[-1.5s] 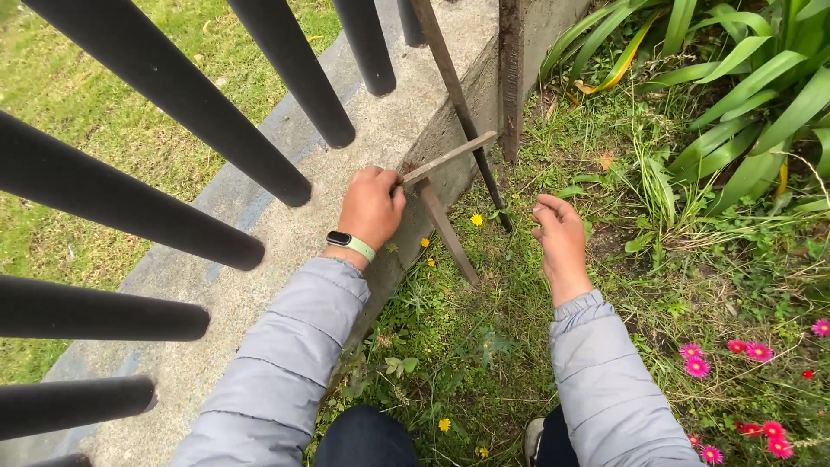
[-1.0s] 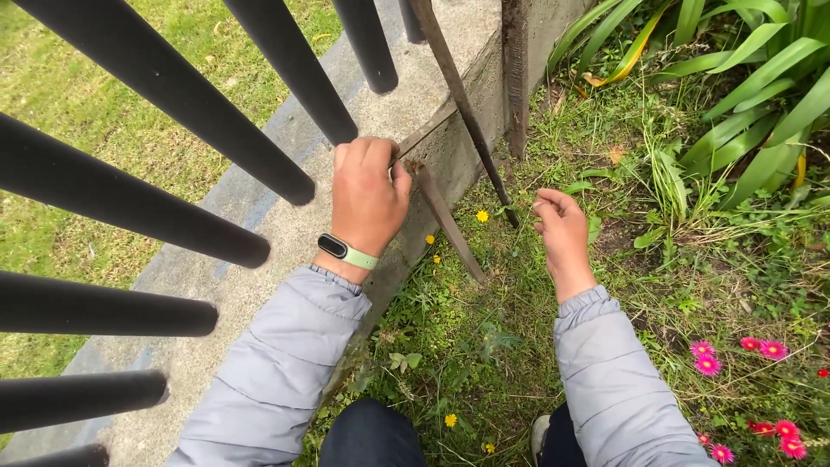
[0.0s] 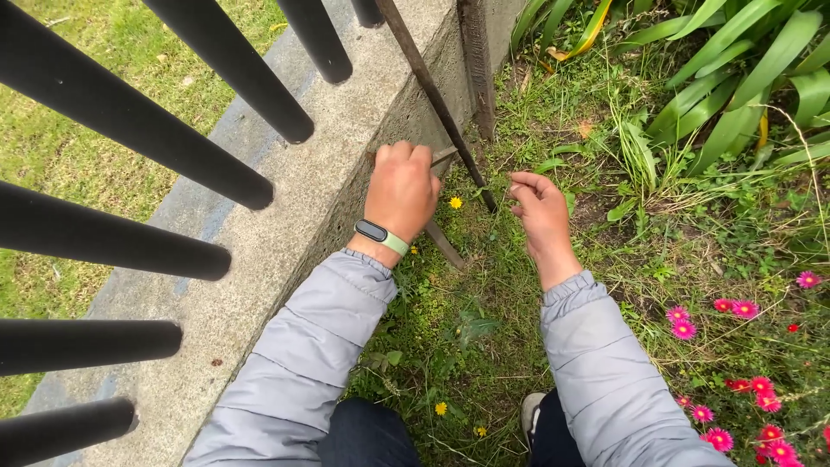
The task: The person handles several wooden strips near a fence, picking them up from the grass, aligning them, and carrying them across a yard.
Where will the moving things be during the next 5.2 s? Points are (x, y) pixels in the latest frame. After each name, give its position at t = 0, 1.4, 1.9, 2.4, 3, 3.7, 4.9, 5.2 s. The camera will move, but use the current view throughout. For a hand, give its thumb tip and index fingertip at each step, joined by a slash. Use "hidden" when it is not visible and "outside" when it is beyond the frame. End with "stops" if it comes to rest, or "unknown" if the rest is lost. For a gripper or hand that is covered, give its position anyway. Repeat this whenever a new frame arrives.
light thin wooden strip: (438, 158) (474, 199) (475, 197) (469, 195) (474, 200) (451, 189) outside outside
long dark wooden stick: (423, 75) (423, 75) (423, 75) (423, 75) (423, 75) (423, 75) (391, 29) (392, 23)
left hand: (424, 173)/(425, 167) (455, 207)/(455, 204) (458, 205)/(458, 202) (451, 200)/(451, 199) (458, 203)/(457, 203) (428, 215)/(432, 209) outside outside
right hand: (512, 189)/(513, 177) (551, 192)/(551, 179) (552, 191)/(551, 178) (553, 190)/(552, 178) (549, 191)/(548, 178) (502, 264)/(508, 252) outside outside

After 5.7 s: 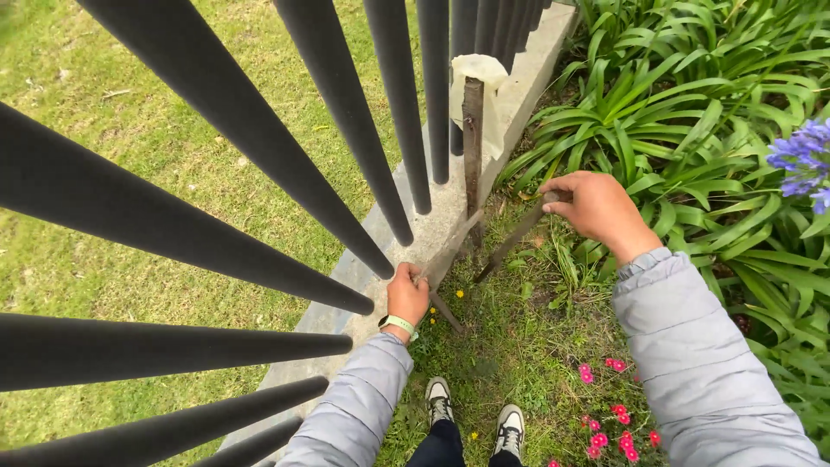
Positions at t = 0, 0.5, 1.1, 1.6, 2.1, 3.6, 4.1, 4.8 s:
light thin wooden strip: (427, 288) (500, 249) (551, 282) (631, 227) (666, 198) (485, 326) (465, 339) (448, 365)
long dark wooden stick: (519, 233) (562, 219) (599, 209) (584, 186) (585, 160) (573, 254) (538, 306) (520, 292)
left hand: (423, 280)/(418, 273) (478, 305)/(475, 296) (531, 335)/(521, 324) (606, 317)/(610, 307) (611, 300)/(615, 288) (501, 394)/(511, 376) (498, 418)/(485, 405) (442, 424)/(435, 425)
right hand: (547, 209)/(546, 191) (669, 194)/(682, 174) (770, 182)/(796, 158) (767, 142)/(779, 119) (800, 112)/(808, 91) (692, 286)/(702, 270) (611, 367)/(618, 348) (593, 311)/(601, 301)

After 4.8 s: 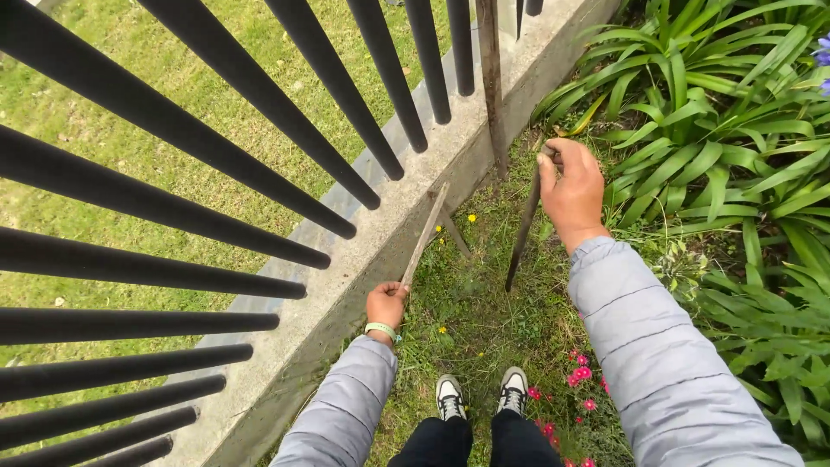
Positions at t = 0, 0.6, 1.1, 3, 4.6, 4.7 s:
light thin wooden strip: (424, 239) (435, 202) (419, 217) (425, 226) (421, 273) (415, 281)
long dark wooden stick: (528, 215) (525, 191) (532, 214) (528, 212) hidden hidden
left hand: (409, 287)/(404, 288) (413, 223)/(415, 224) (398, 230)/(403, 231) (405, 241)/(408, 237) (402, 281)/(396, 276) (398, 285)/(394, 281)
right hand: (541, 156)/(550, 144) (543, 144)/(554, 128) (547, 183)/(590, 158) (581, 163)/(588, 166) unknown

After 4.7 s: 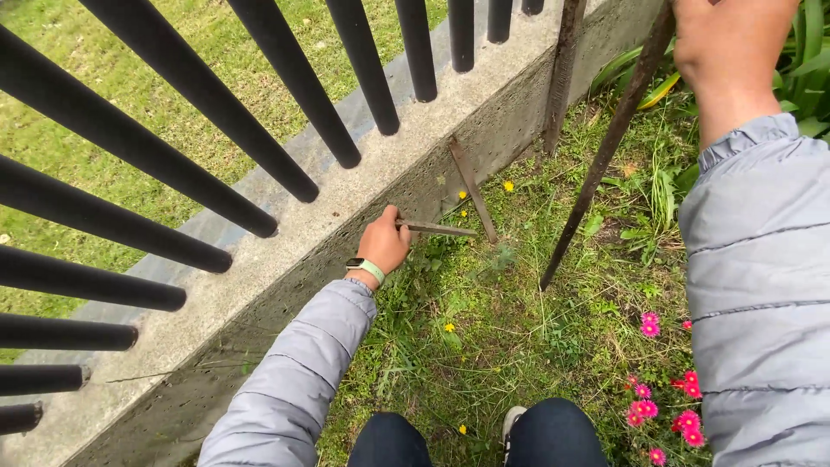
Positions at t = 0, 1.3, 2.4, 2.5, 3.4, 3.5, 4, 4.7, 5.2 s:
light thin wooden strip: (433, 228) outside outside outside outside outside outside outside outside
long dark wooden stick: hidden (663, 54) outside outside outside outside outside (751, 6) (775, 8)
flat brown wooden stake: (472, 189) (472, 189) (472, 189) (472, 189) (477, 205) (479, 203) (508, 161) (638, 65) (653, 82)
left hand: (407, 228)/(402, 223) outside (427, 119)/(427, 118) (436, 141)/(431, 135) (465, 182)/(461, 180) (468, 187)/(462, 183) (513, 80)/(515, 63) outside outside

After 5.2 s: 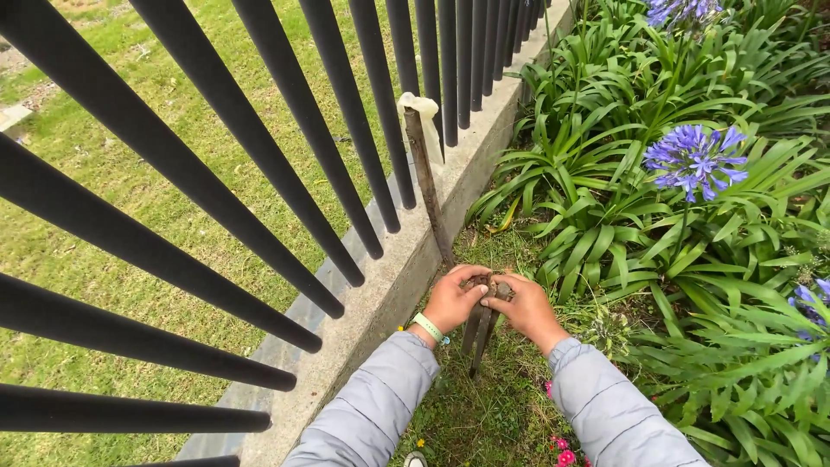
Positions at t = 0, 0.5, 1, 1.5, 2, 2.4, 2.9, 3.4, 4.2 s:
light thin wooden strip: (482, 322) (477, 306) (503, 243) (531, 200) (538, 189) (545, 214) hidden hidden (510, 195)
long dark wooden stick: (486, 333) (480, 313) (502, 254) (532, 204) (549, 188) (545, 218) hidden hidden (522, 194)
flat brown wooden stake: (472, 318) (478, 295) (509, 230) (532, 190) (541, 182) (552, 204) hidden hidden (513, 185)
short pale wooden stick: hidden hidden hidden hidden (471, 231) (471, 231) (473, 239) (482, 241) (488, 197)
left hand: (483, 286)/(487, 269) (437, 265)/(435, 246) (425, 258)/(424, 248) (462, 223)/(456, 217) (471, 236)/(468, 229) (474, 250)/(470, 244) (481, 256)/(477, 253) (480, 258)/(476, 255) (476, 221)/(473, 216)
right hand: (487, 303)/(494, 279) (494, 281)/(512, 265) (519, 222)/(542, 206) (539, 188)/(554, 175) (551, 175)/(558, 171) (561, 196)/(568, 203) unknown

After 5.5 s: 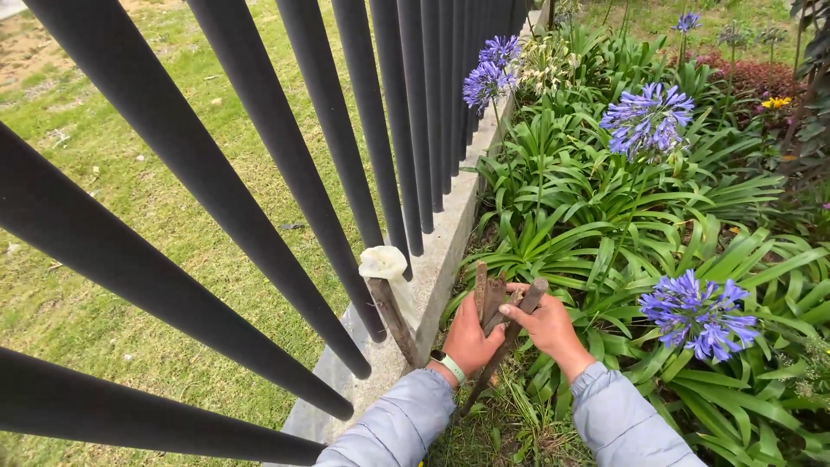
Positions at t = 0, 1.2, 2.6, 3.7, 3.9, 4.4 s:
long dark wooden stick: (503, 346) (490, 366) (495, 372) (447, 378) (455, 369) (443, 413)
flat brown wooden stake: (493, 307) (496, 325) (499, 317) (437, 370) stops
short pale wooden stick: (480, 293) (491, 303) (492, 307) (427, 345) (435, 339) (439, 363)
left hand: (499, 328)/(481, 292) (497, 350)/(496, 310) (499, 348)/(486, 317) (444, 365)/(426, 364) (450, 364)/(434, 351) (448, 388)/(430, 379)
right hand: (500, 309)/(505, 289) (482, 339)/(498, 294) (475, 317)/(505, 291) (417, 369)/(426, 322) (425, 358)/(435, 327) (423, 382)/(430, 354)

